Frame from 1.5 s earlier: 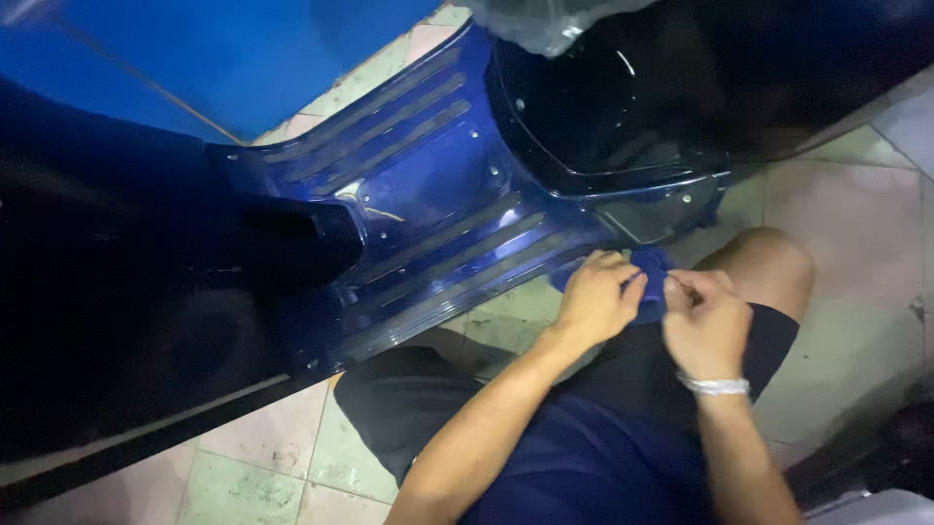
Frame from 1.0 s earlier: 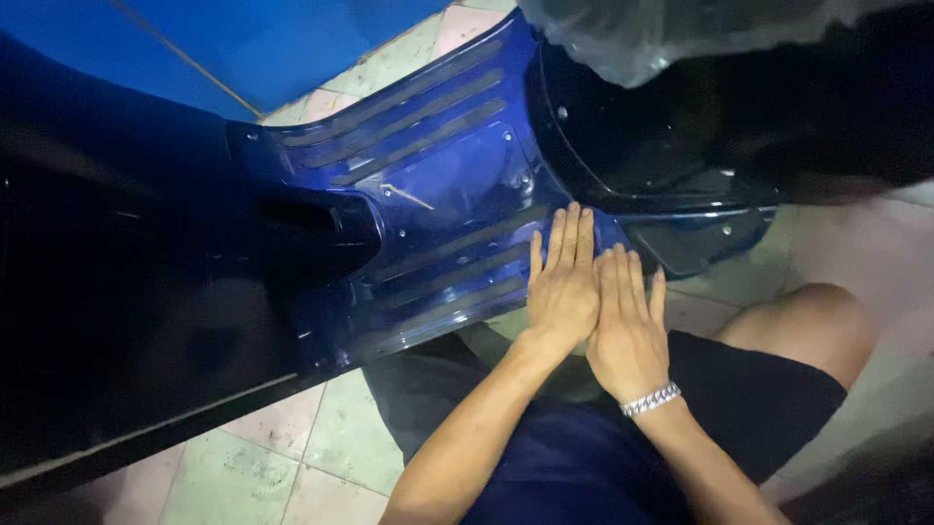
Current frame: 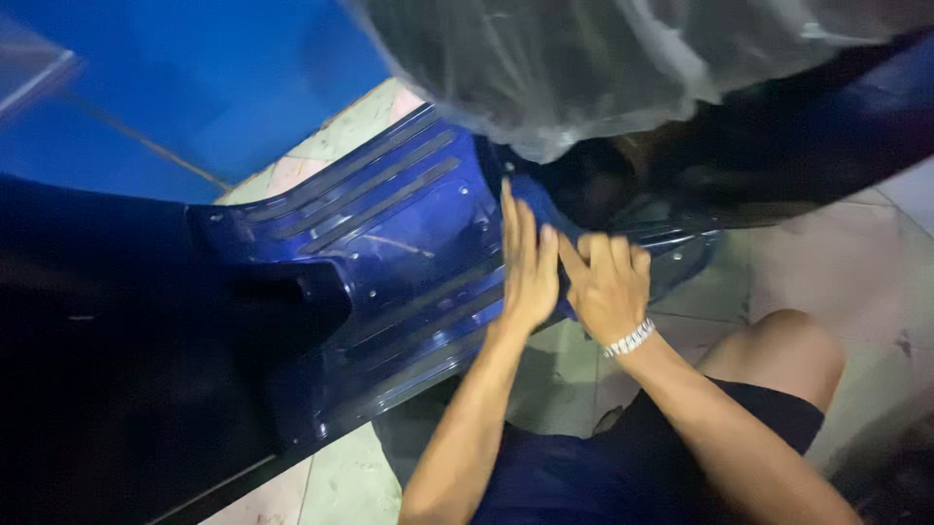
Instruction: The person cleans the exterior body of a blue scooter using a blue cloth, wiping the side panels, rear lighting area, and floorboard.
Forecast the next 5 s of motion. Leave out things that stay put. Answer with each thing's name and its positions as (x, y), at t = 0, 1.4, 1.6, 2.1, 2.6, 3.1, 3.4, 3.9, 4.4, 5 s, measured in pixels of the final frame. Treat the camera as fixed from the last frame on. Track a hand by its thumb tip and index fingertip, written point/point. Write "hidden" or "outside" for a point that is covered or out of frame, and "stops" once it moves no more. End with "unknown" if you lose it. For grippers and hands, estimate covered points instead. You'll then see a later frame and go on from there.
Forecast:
blue cloth: (552, 226) (562, 248) (539, 284) (474, 311) hidden hidden hidden hidden hidden hidden
left hand: (552, 230)/(519, 192) (551, 252)/(525, 232) (536, 298)/(517, 281) (409, 305)/(424, 337) unknown
right hand: (570, 283)/(555, 239) (572, 317)/(568, 275) (549, 319)/(558, 270) (516, 370)/(522, 341) unknown

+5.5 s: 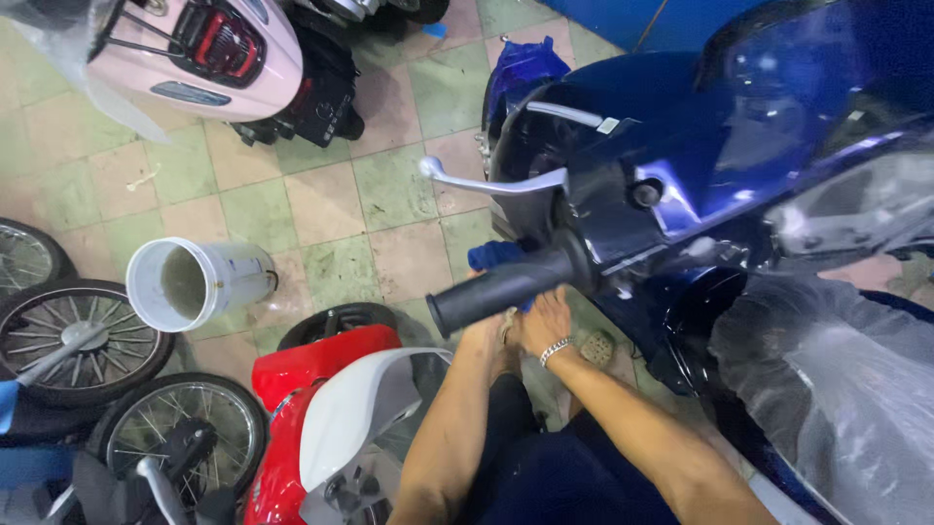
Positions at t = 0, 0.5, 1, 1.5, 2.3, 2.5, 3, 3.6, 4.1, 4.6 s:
blue cloth: (499, 258) (500, 296) (540, 489) outside outside stops
dark blue scooter with plastic-covered seat: (737, 314) (737, 314) (737, 314) (737, 314) (737, 314) (737, 314) (739, 293) (705, 286) (689, 272) (727, 284)
left hand: (494, 272)/(495, 264) (499, 309)/(477, 297) outside outside outside outside outside outside outside outside
right hand: (515, 317)/(520, 289) (521, 295)/(527, 274) outside/(548, 517) outside outside outside outside outside outside outside

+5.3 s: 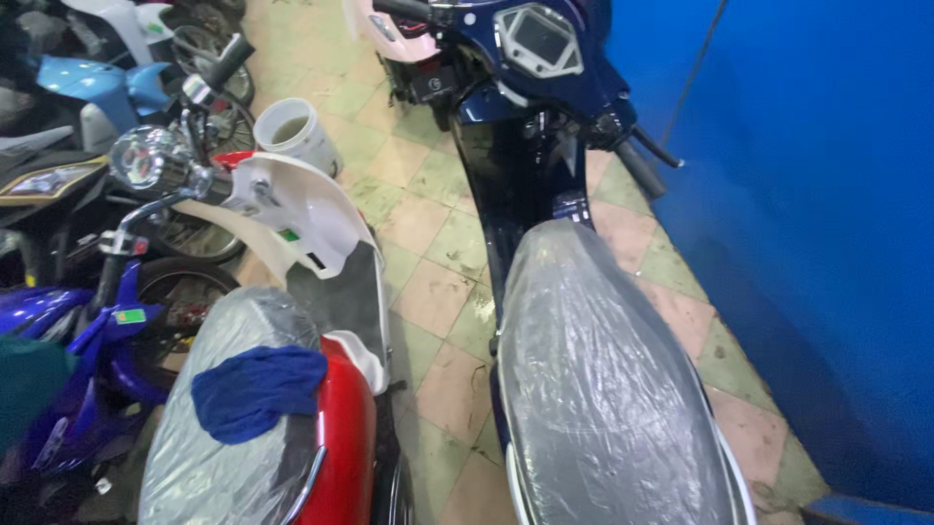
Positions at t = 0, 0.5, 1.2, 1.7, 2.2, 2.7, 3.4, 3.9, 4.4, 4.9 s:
dark blue scooter with plastic-covered seat: (562, 255) (562, 255) (562, 255) (562, 255) (554, 228) (559, 241) (570, 253) (570, 253) (570, 251) (565, 261)
left hand: (354, 327)/(354, 324) (503, 434)/(504, 434) (374, 327)/(383, 329) (362, 60)/(365, 65) (364, 76)/(362, 81) (420, 182)/(419, 180) (494, 337)/(506, 367) outside outside outside
right hand: (619, 499)/(626, 490) (594, 505)/(595, 491) (406, 350)/(412, 343) (404, 178)/(408, 176) (419, 122)/(420, 123) (454, 190)/(456, 191) (471, 356)/(479, 328) outside outside outside

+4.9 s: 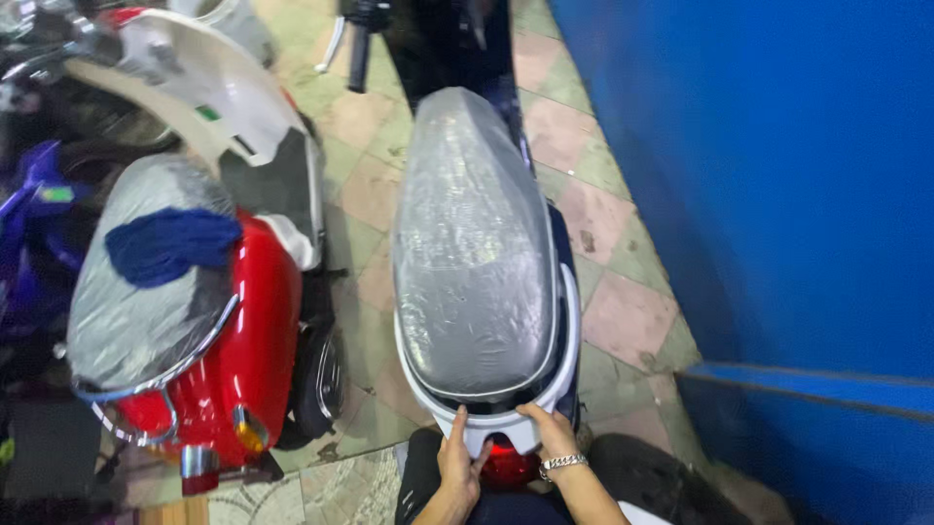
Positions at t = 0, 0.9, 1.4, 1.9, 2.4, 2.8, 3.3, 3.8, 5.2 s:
dark blue scooter with plastic-covered seat: (460, 139) (465, 114) (477, 90) (492, 91) (514, 95) (525, 81) (527, 35) (532, 51) (567, 46)
left hand: (461, 413)/(463, 416) (492, 377)/(505, 380) (595, 306)/(601, 306) (562, 326)/(565, 325) (488, 339)/(491, 341) (511, 327)/(517, 330) (602, 254)/(608, 256) (588, 276)/(592, 280) (643, 262)/(648, 269)
right hand: (521, 406)/(518, 409) (559, 364)/(555, 379) (654, 271)/(650, 283) (625, 304)/(635, 312) (554, 339)/(545, 354) (581, 318)/(572, 326) (668, 222)/(662, 233) (656, 254)/(658, 269) (717, 238)/(709, 248)

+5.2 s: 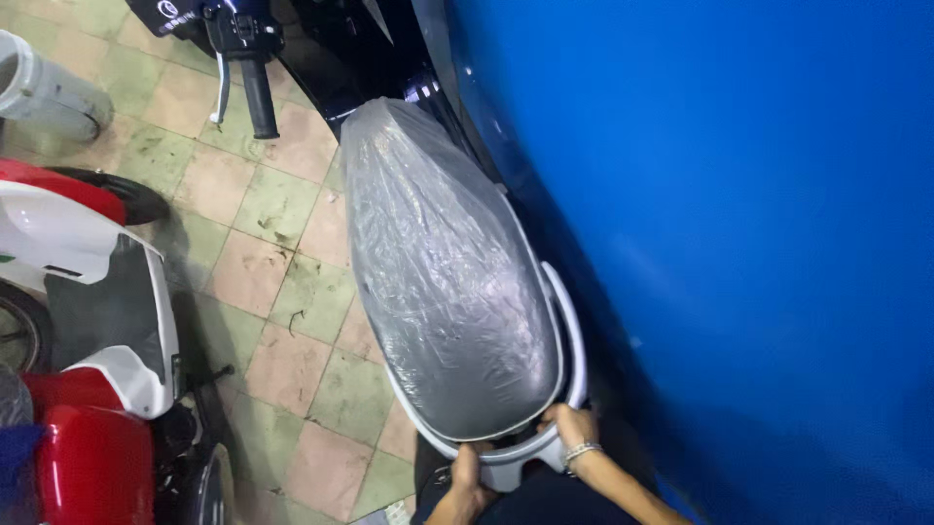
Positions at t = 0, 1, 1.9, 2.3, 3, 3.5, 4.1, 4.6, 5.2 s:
dark blue scooter with plastic-covered seat: (397, 153) (403, 155) (411, 173) (412, 179) (391, 161) (391, 161) (391, 161) (391, 161) (397, 147)
left hand: (482, 443)/(490, 446) (492, 453)/(504, 453) (480, 459)/(503, 466) (481, 450)/(502, 454) (211, 393)/(229, 388) (45, 212)/(65, 210) (152, 220)/(168, 224) (311, 391)/(322, 397) (473, 424)/(485, 427)
right hand: (551, 414)/(545, 421) (556, 419)/(562, 427) (495, 468)/(492, 455) (495, 469)/(491, 457) (294, 364)/(297, 368) (160, 216)/(167, 225) (195, 244)/(198, 244) (308, 437)/(311, 430) (535, 457)/(577, 463)

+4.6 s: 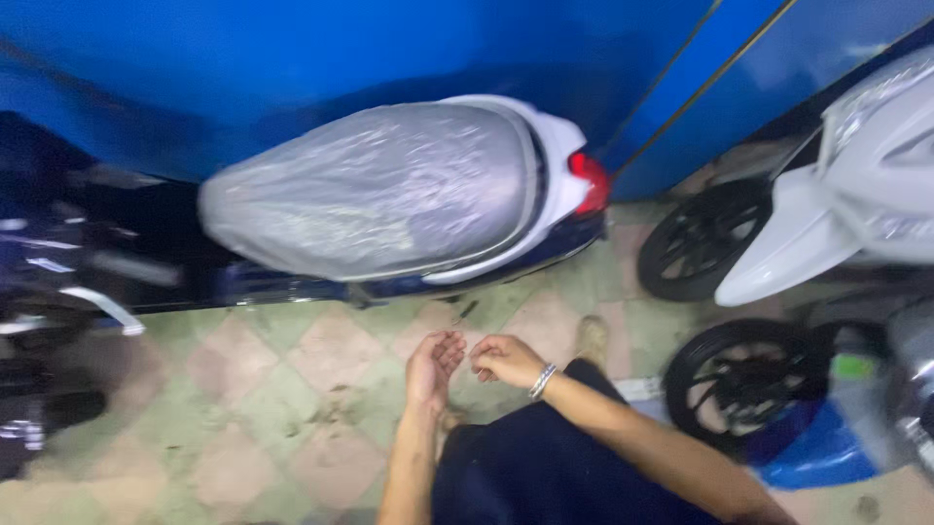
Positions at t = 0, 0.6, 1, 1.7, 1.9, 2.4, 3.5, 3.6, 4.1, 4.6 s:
dark blue scooter with plastic-covered seat: (255, 211) (254, 198) (253, 195) (287, 203) (285, 202) (292, 194) (308, 179) stops
left hand: (437, 336)/(448, 332) (526, 212)/(535, 214) (523, 213)/(514, 218) (568, 202)/(565, 208) (563, 205)/(563, 208) (548, 249)/(547, 247) outside outside outside outside
right hand: (478, 356)/(474, 355) (564, 150)/(578, 113) (524, 136)/(526, 117) (560, 136)/(563, 117) (559, 134)/(562, 118) (563, 133)/(570, 112) (71, 487)/(74, 491) (11, 509)/(18, 512) outside outside

